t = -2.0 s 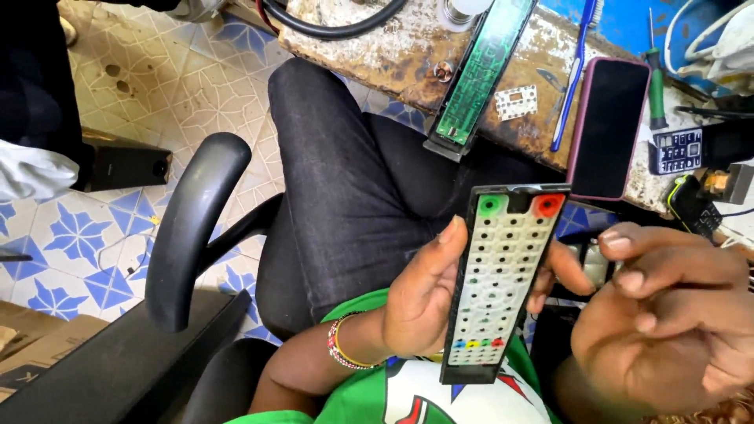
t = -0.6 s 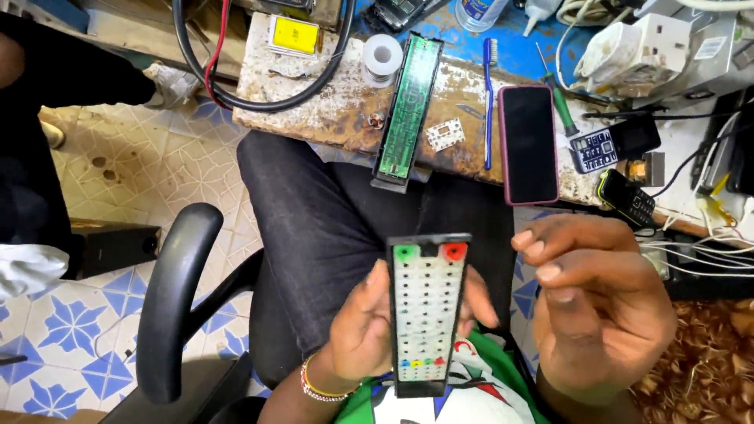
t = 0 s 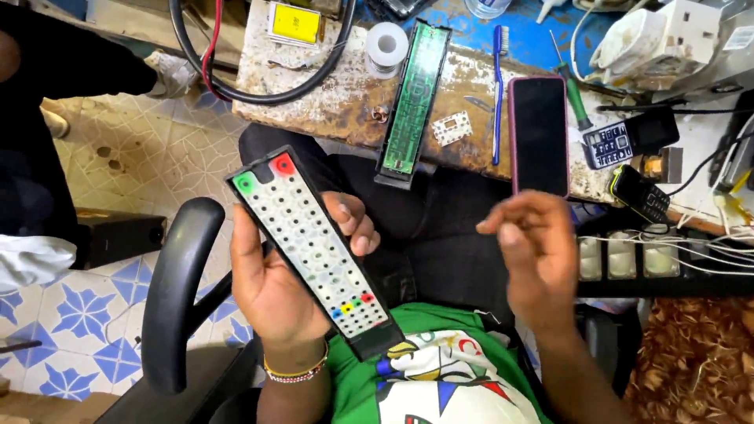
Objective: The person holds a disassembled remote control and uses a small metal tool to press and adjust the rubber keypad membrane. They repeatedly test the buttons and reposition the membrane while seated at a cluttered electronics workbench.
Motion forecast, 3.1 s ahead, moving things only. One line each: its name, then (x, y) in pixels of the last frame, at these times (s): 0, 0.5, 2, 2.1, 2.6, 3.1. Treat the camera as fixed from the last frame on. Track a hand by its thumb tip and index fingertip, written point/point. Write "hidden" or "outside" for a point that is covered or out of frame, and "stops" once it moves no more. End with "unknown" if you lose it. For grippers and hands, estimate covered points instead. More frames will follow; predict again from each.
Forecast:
remote front shell with white rubber keypad: (313, 251) (309, 235) (300, 294) (314, 291) (323, 291) (324, 292)
remote back shell with green circuit board: (413, 102) (417, 102) (409, 251) (419, 253) (451, 253) (457, 252)
left hand: (237, 209)/(338, 220) (228, 201)/(329, 186) (228, 248)/(365, 250) (244, 246)/(377, 249) (255, 245)/(392, 254) (255, 247)/(394, 259)
right hand: (502, 231)/(503, 208) (404, 188)/(397, 185) (434, 369)/(404, 316) (436, 365)/(405, 303) (460, 355)/(439, 321) (462, 356)/(444, 327)

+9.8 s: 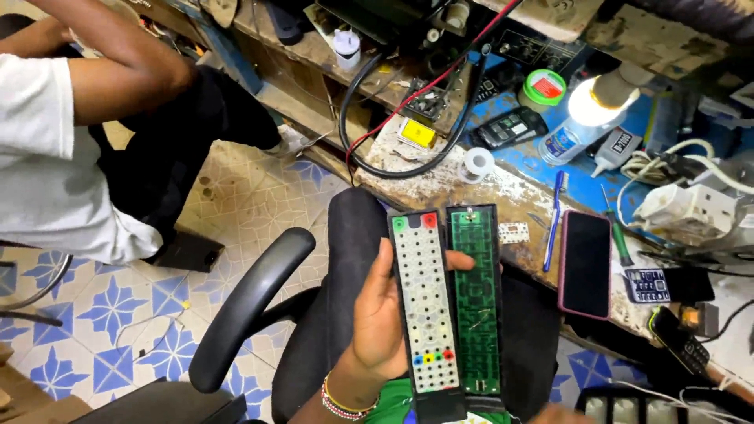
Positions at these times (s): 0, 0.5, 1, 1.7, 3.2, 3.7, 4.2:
remote front shell with white rubber keypad: (425, 309) (455, 323) (456, 327) (470, 336) (466, 351) (476, 348) (490, 340)
remote back shell with green circuit board: (476, 302) (497, 320) (508, 330) (542, 351) hidden hidden (529, 332)
left hand: (388, 243)/(472, 265) (426, 255)/(507, 288) (423, 260)/(508, 281) (430, 279)/(480, 268) (421, 360)/(423, 312) (444, 307)/(489, 290) (491, 295)/(526, 309)

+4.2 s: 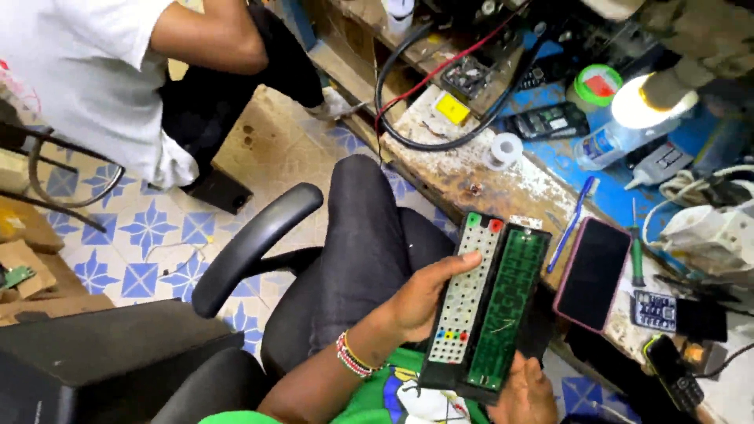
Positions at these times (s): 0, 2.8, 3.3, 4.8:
remote front shell with white rubber keypad: (464, 299) (443, 281) (436, 281) (462, 227)
remote back shell with green circuit board: (508, 309) (481, 266) (471, 269) (501, 223)
left hand: (475, 258)/(506, 279) (448, 244)/(473, 253) (437, 235)/(466, 243) (469, 349)/(490, 326)
right hand: (534, 348)/(487, 324) (472, 315)/(468, 289) (472, 311)/(463, 290) (494, 323)/(490, 293)

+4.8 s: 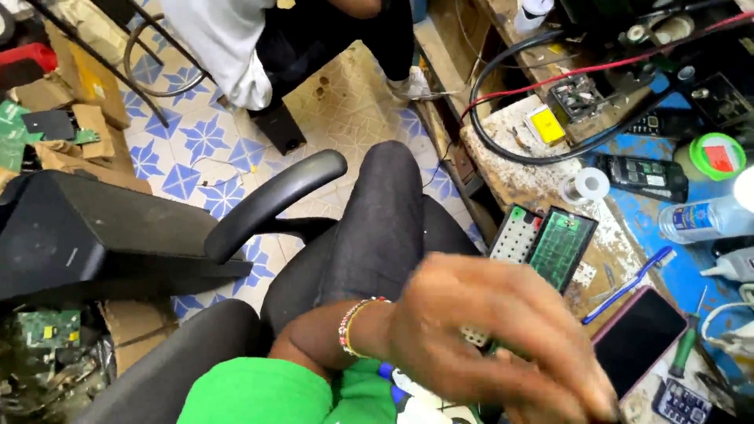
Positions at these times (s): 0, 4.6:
remote front shell with white rubber keypad: (509, 250) (485, 295)
remote back shell with green circuit board: (551, 261) (522, 301)
left hand: (543, 370)/(566, 356) (505, 269)/(518, 273)
right hand: (505, 355)/(511, 325) (498, 341)/(487, 308)

